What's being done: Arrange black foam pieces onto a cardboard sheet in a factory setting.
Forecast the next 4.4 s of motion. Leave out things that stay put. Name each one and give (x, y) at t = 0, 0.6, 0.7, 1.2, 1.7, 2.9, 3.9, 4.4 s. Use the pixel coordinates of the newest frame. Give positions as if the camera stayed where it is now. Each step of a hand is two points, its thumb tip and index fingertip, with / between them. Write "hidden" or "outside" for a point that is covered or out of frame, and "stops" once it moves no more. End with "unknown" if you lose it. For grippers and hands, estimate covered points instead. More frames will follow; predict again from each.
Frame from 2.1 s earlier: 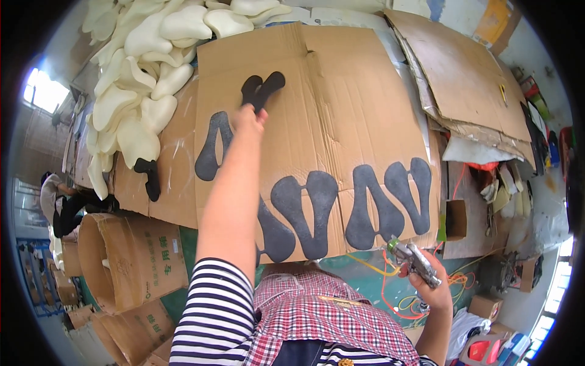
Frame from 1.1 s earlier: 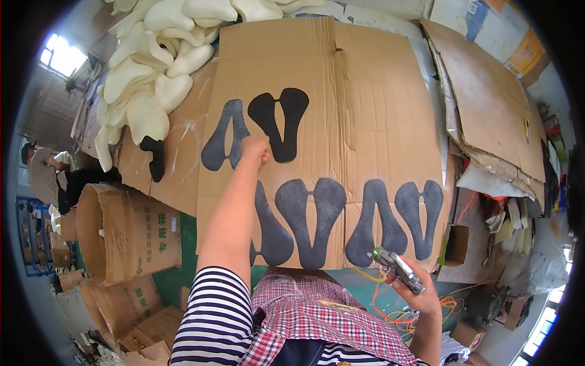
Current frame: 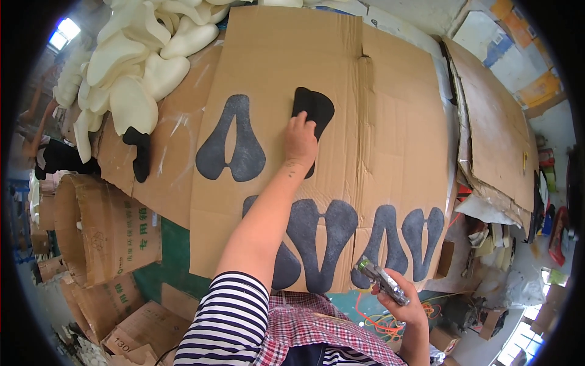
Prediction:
metal spray gun with green nozzle: (382, 280) (380, 287) (381, 288) (376, 285) (371, 285) (372, 283) (377, 286) (375, 286)
black saddle-shaped foam piece: (312, 124) (307, 129) (306, 130) (284, 125) (290, 122) (286, 108) (292, 121) (291, 125)
left hand: (307, 130)/(309, 123) (301, 125)/(301, 120) (293, 118)/(291, 116) (262, 113)/(252, 108) (283, 123)/(278, 109) (290, 130)/(273, 106) (286, 157)/(276, 131) (253, 105)/(251, 103)
right hand: (377, 298)/(380, 272) (374, 304)/(379, 278) (373, 305)/(379, 279) (369, 301)/(373, 276) (365, 301)/(369, 275) (364, 298)/(369, 273) (368, 301)/(375, 277) (367, 300)/(373, 276)

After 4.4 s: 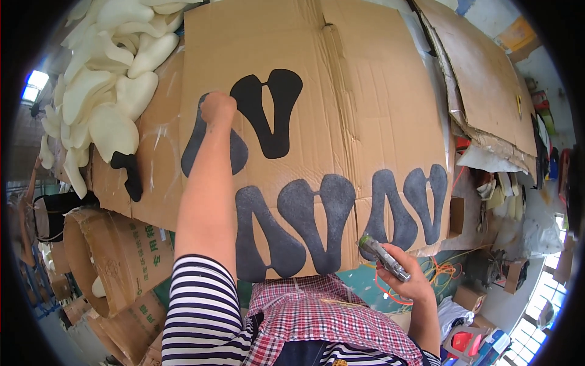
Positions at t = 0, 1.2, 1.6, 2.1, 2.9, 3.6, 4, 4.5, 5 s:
metal spray gun with green nozzle: (385, 258) (397, 271) (410, 295) (397, 272) (428, 252) (445, 252) (440, 267) (422, 271) (414, 265)
left hand: (226, 99)/(225, 98) (277, 152)/(275, 143) (272, 150)/(272, 148) (272, 156)/(280, 142) (273, 160)/(280, 144) (273, 160)/(281, 144) (274, 161)/(280, 143) (277, 164)/(282, 147) (279, 170)/(283, 151)
right hand: (378, 273)/(380, 248) (390, 287)/(393, 259) (401, 317)/(408, 280) (383, 291)/(391, 254) (413, 273)/(426, 229) (430, 273)/(441, 229) (425, 286)/(437, 241) (409, 293)/(418, 245) (403, 286)/(415, 236)

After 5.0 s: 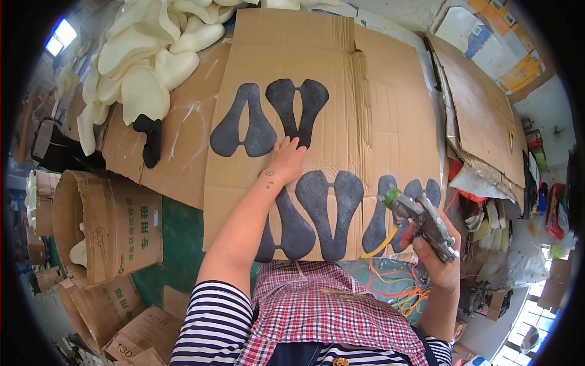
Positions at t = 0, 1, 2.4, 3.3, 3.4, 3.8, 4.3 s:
metal spray gun with green nozzle: (425, 222) (430, 210) (440, 222) (442, 236) (444, 238) (447, 238) (449, 230)
left hand: (297, 163)/(303, 148) (299, 169)/(301, 155) (209, 172)/(203, 159) (198, 259)/(197, 259) (197, 255)/(195, 255) (204, 255)/(200, 254) (208, 252)/(204, 252)
right hand: (418, 240)/(423, 200) (420, 230)/(424, 195) (429, 243)/(432, 207) (430, 255)/(433, 220) (432, 254)/(435, 220) (438, 250)/(438, 224) (440, 242)/(441, 219)

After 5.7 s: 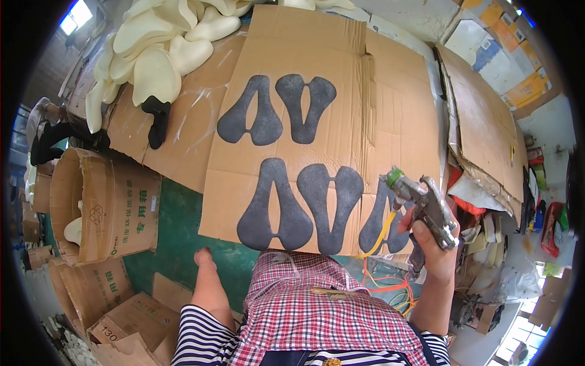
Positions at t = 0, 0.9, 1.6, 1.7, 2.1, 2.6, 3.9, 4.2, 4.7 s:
metal spray gun with green nozzle: (428, 206) (435, 247) (424, 266) (415, 269) (417, 249) (416, 232) (431, 253) (437, 262) (440, 264)
black saddle-shaped foam piece: (158, 118) (158, 118) (158, 118) (158, 118) (160, 115) (170, 115) (154, 90) (299, 87) (415, 143)
left hand: (207, 247)/(205, 247) (199, 243)/(196, 242) (161, 171)/(156, 168) (159, 157)/(154, 154) (162, 119)/(152, 114) (170, 117)/(164, 111) (149, 62)/(148, 56) (258, 29)/(262, 30) (415, 114)/(409, 116)
right hand: (417, 223)/(420, 192) (421, 266)/(428, 232) (407, 284)/(419, 250) (402, 284)/(415, 249) (398, 262)/(420, 229) (389, 249)/(412, 221) (414, 269)/(424, 236) (428, 277)/(434, 249) (434, 277)/(437, 256)

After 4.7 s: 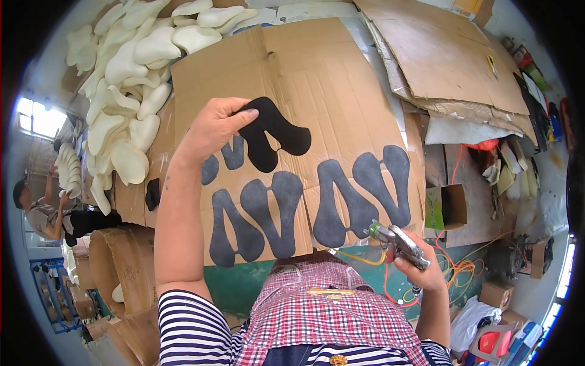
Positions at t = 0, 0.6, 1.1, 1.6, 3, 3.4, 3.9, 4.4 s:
metal spray gun with green nozzle: (399, 243) (389, 222) (385, 224) (388, 233) (398, 222) (397, 205) stops
black saddle-shaped foam piece: (271, 135) (285, 110) (284, 112) (283, 118) (285, 123) stops
left hand: (254, 110)/(261, 110) (252, 100)/(252, 98) (272, 139)/(271, 134) (305, 140)/(302, 134) (303, 147)/(295, 131) (312, 151)/(302, 133) (312, 152)/(303, 133) (316, 165)/(309, 148)
right hand: (394, 262)/(393, 234) (386, 242)/(386, 211) (381, 244)/(379, 214) (382, 254)/(382, 224) (389, 243)/(391, 205) (383, 223)/(389, 185) (387, 226)/(395, 187) (384, 229)/(391, 188)

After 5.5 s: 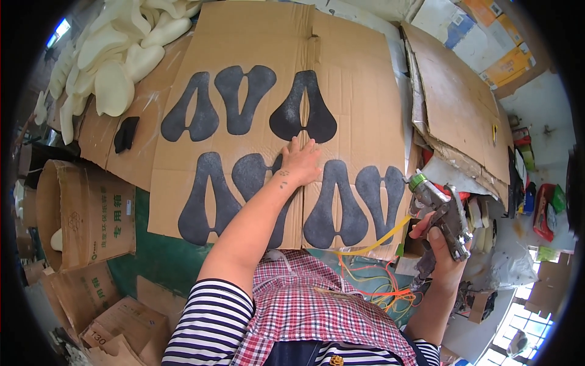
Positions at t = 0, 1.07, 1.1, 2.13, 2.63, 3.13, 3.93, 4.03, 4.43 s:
metal spray gun with green nozzle: (445, 215) (443, 220) (443, 222) (442, 244) (450, 246) (449, 239) (444, 238) (451, 232) (449, 214)
left hand: (317, 170)/(316, 151) (208, 148)/(208, 139) (223, 143)/(225, 134) (287, 142)/(291, 136) (182, 154)/(180, 146) (162, 264)/(161, 266) (197, 252)/(197, 253) stops
right hand: (429, 232)/(434, 201) (431, 235)/(427, 224) (430, 237)/(427, 224) (432, 259)/(439, 227) (435, 263)/(445, 231) (435, 254)/(441, 222) (432, 255)/(440, 221) (436, 252)/(443, 221) (438, 230)/(437, 214)

